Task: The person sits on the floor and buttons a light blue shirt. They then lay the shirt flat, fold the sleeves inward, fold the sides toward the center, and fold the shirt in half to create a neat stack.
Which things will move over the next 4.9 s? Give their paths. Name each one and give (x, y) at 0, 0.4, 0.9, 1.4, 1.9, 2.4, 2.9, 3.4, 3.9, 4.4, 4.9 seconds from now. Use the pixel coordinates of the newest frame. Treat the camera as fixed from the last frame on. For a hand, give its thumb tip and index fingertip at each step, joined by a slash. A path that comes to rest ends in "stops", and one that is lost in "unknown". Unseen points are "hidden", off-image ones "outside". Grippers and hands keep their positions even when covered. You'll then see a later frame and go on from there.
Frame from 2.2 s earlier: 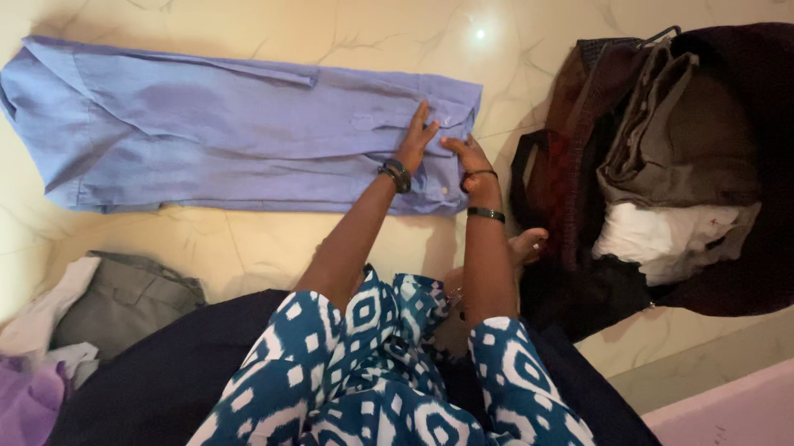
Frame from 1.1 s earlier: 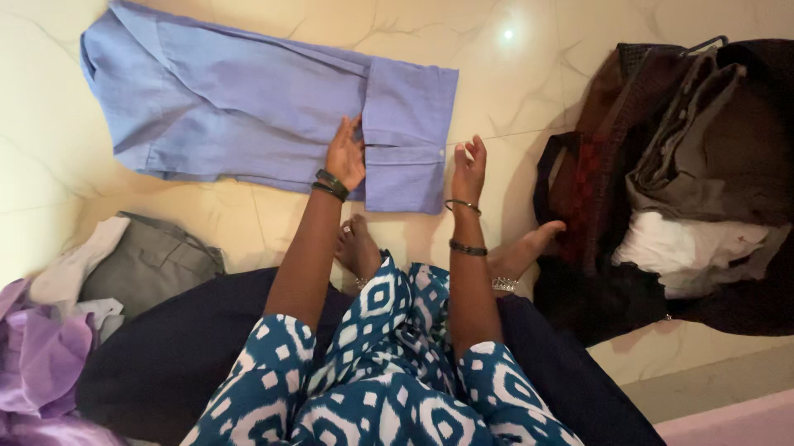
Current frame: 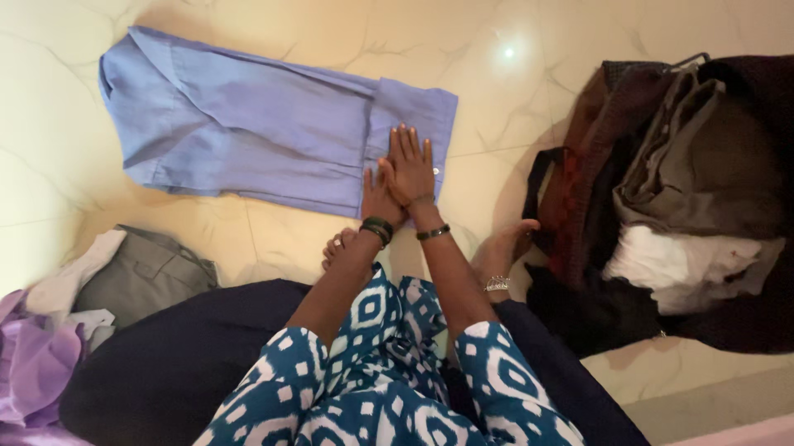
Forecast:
left hand: (414, 197)/(400, 163) (417, 190)/(400, 155) (387, 161)/(366, 134) (377, 146)/(362, 120) (375, 145)/(365, 126) (373, 155)/(366, 136) (375, 160)/(368, 140) (360, 156)/(362, 145) (409, 176)/(401, 142) (408, 174)/(397, 139) (406, 192)/(402, 160)
right hand: (383, 158)/(395, 127) (404, 113)/(417, 85) (437, 154)/(457, 138) (381, 176)/(382, 167) (389, 181)/(393, 166) (403, 184)/(405, 176) (401, 190)/(406, 181) (388, 163)/(389, 158) (410, 136)/(412, 116) (419, 111)/(442, 85) (421, 186)/(444, 171)

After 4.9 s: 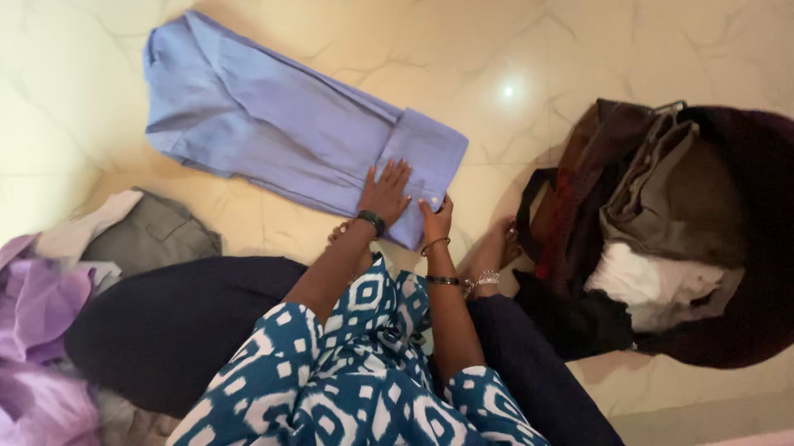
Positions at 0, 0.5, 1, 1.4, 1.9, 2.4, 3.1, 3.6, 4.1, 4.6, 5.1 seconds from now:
light blue button-up shirt: (301, 133) (328, 142) (383, 154) (379, 144) (364, 144) (355, 147) (357, 132) (373, 149) (373, 153) (370, 144) (375, 172)
left hand: (406, 196)/(407, 166) (454, 187)/(447, 162) (427, 160)/(445, 144) (317, 129)/(343, 129) (269, 140)/(302, 128) (274, 128)/(271, 111) (334, 138)/(314, 103) (343, 144)/(317, 121) (375, 118)/(373, 86) (359, 96)/(333, 65) (333, 127)/(303, 103)
right hand: (421, 193)/(443, 182) (454, 177)/(455, 168) (429, 159)/(467, 131) (330, 137)/(366, 110) (290, 154)/(317, 115) (367, 194)/(370, 177) (382, 159)/(406, 134) (435, 161)/(460, 152) (363, 117)/(380, 91) (377, 108)/(403, 84) (450, 139)/(485, 136)

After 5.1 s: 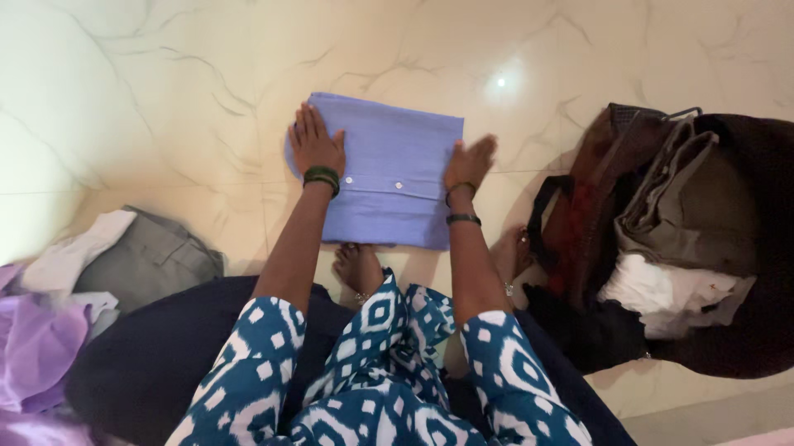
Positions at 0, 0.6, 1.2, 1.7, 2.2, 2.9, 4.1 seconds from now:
light blue button-up shirt: (385, 173) (378, 155) (378, 164) (378, 165) (384, 129) (441, 154) (430, 124)
left hand: (340, 129)/(309, 105) (360, 169)/(350, 137) (321, 169)/(298, 148) (324, 169)/(302, 144) (327, 131)/(310, 105) (406, 196)/(400, 198) (417, 144)/(399, 110)
right hand: (461, 137)/(496, 133) (386, 175)/(399, 148) (435, 178)/(468, 168) (351, 192)/(372, 161) (397, 131)/(411, 105) (421, 147)/(451, 131) (434, 156)/(451, 133)

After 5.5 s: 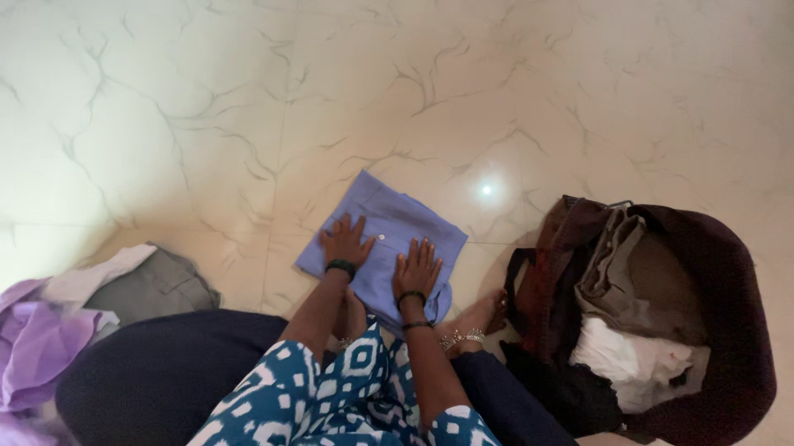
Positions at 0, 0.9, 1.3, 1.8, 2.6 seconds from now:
light blue button-up shirt: (382, 249) (376, 226) (377, 226) (375, 225) (384, 233)
left hand: (373, 240)/(361, 217) (351, 233)/(336, 209) (351, 234)/(340, 208) (349, 241)/(339, 214) (360, 201)/(358, 186)
right hand: (401, 256)/(415, 238) (362, 223)/(381, 202) (377, 224)/(399, 202) (410, 242)/(443, 229) (410, 264)/(433, 269)

